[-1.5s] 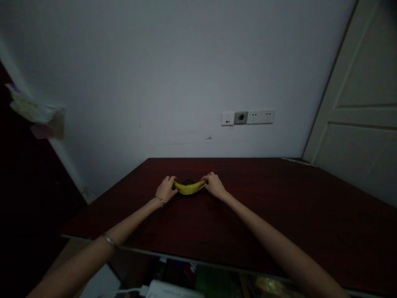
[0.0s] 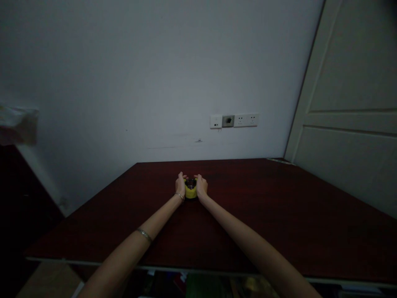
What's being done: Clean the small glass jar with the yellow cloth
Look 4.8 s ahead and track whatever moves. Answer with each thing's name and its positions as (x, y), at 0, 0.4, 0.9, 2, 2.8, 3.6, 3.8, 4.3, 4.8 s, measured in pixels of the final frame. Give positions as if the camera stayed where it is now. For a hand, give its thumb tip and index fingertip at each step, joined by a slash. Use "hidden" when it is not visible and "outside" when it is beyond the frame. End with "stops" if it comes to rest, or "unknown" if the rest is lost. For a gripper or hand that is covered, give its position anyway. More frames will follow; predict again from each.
yellow cloth with black edging: (191, 193) (218, 197) (221, 199) (220, 199) (225, 181) (219, 176) (220, 175) (222, 185) (220, 189)
small glass jar: (191, 186) (219, 190) (223, 193) (224, 193) (224, 193) (224, 193) (224, 193) (223, 193) (220, 192)
right hand: (200, 175)/(194, 176) (226, 177)/(219, 178) (229, 179)/(221, 181) (230, 196)/(224, 191) (227, 180)/(227, 178) (221, 177)/(216, 176) (222, 178)/(221, 177) (231, 186)/(219, 183) (228, 194)/(219, 195)

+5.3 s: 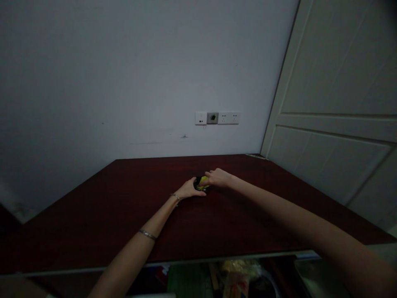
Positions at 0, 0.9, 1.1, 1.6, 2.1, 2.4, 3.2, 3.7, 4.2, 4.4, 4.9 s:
yellow cloth with black edging: (203, 181) (206, 185) (207, 182) (213, 172) (210, 171) (206, 171) (187, 162) (195, 178) (198, 178) (199, 175) (197, 182)
left hand: (205, 195)/(201, 182) (205, 195)/(201, 181) (205, 195)/(201, 180) (205, 195)/(202, 179) (201, 193)/(201, 175) (196, 174)/(200, 167) (186, 162)/(183, 155) (199, 185)/(205, 186) (195, 188)/(202, 191) (199, 190)/(205, 195) (197, 187)/(203, 189)
right hand: (210, 184)/(200, 184) (207, 188)/(208, 190) (212, 184)/(210, 189) (215, 171)/(210, 175) (210, 169)/(208, 167) (207, 173)/(205, 169) (210, 176)/(211, 166) (201, 196)/(202, 175) (200, 196)/(200, 179) stops

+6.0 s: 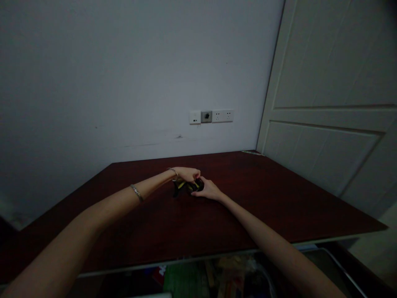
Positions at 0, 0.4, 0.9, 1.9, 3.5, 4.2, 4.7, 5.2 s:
yellow cloth with black edging: (185, 186) (185, 180) (193, 166) (206, 172) (200, 188) (201, 186) (206, 174) (204, 175)
left hand: (192, 183)/(197, 181) (190, 175)/(193, 170) (192, 161)/(190, 156) (197, 195)/(192, 172) (197, 197)/(194, 181) stops
right hand: (195, 195)/(195, 180) (194, 195)/(195, 179) (202, 170)/(201, 165) (209, 175)/(205, 167) (204, 190)/(198, 190) (197, 185)/(196, 188) (209, 174)/(200, 169) (202, 170)/(199, 165)

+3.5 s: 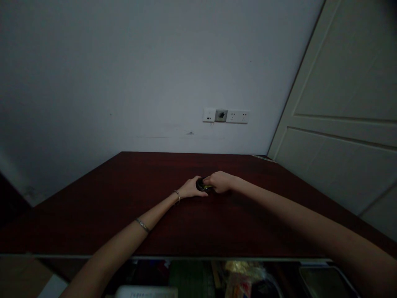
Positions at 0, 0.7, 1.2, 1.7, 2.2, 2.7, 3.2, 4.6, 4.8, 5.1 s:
yellow cloth with black edging: (210, 187) (212, 185) (218, 173) (217, 175) (214, 174) (201, 170) (202, 178) (193, 182) (193, 178) (199, 174)
right hand: (214, 189)/(207, 189) (208, 184)/(206, 187) (221, 174)/(212, 167) (217, 169)/(212, 164) (214, 169)/(213, 167) (212, 171)/(214, 165) (205, 192)/(209, 169) (203, 195)/(205, 178) stops

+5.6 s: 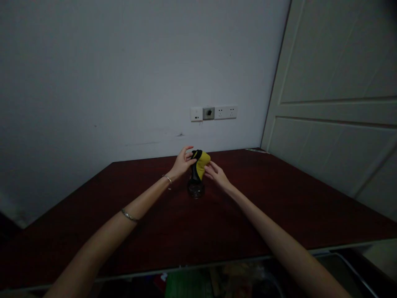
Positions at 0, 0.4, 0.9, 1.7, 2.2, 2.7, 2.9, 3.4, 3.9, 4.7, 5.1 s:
yellow cloth with black edging: (200, 164) (218, 167) (201, 179) (196, 182) (201, 178) (205, 174) (212, 171) (198, 178) (194, 184) (202, 184) (207, 184)
left hand: (198, 161)/(195, 148) (201, 180)/(194, 161) (199, 198)/(194, 172) (199, 197)/(195, 179) (199, 197)/(195, 179) unknown
right hand: (204, 169)/(202, 161) (218, 158)/(219, 157) (196, 182)/(193, 177) (195, 182)/(192, 173) unknown

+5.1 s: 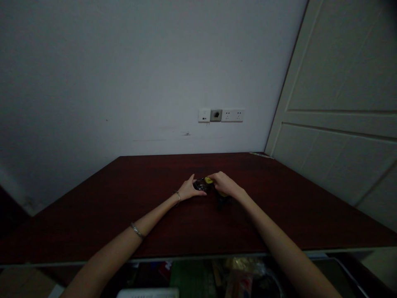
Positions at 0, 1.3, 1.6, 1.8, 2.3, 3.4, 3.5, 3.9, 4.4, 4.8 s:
yellow cloth with black edging: (212, 183) (222, 175) (215, 178) (209, 180) (205, 180) (201, 180) (200, 180) (197, 180) (195, 183) (196, 185)
left hand: (205, 195)/(196, 172) (204, 194)/(195, 172) (201, 185)/(194, 170) (198, 177)/(198, 170) (205, 180)/(204, 171) (197, 178)/(205, 177) (196, 179)/(204, 178) (190, 181)/(195, 182) (192, 182)/(194, 187) (193, 186)/(194, 189)
right hand: (216, 184)/(207, 182) (220, 168)/(219, 166) (215, 169)/(215, 167) (210, 171)/(211, 168) (206, 174)/(208, 171) (202, 194)/(205, 174) stops

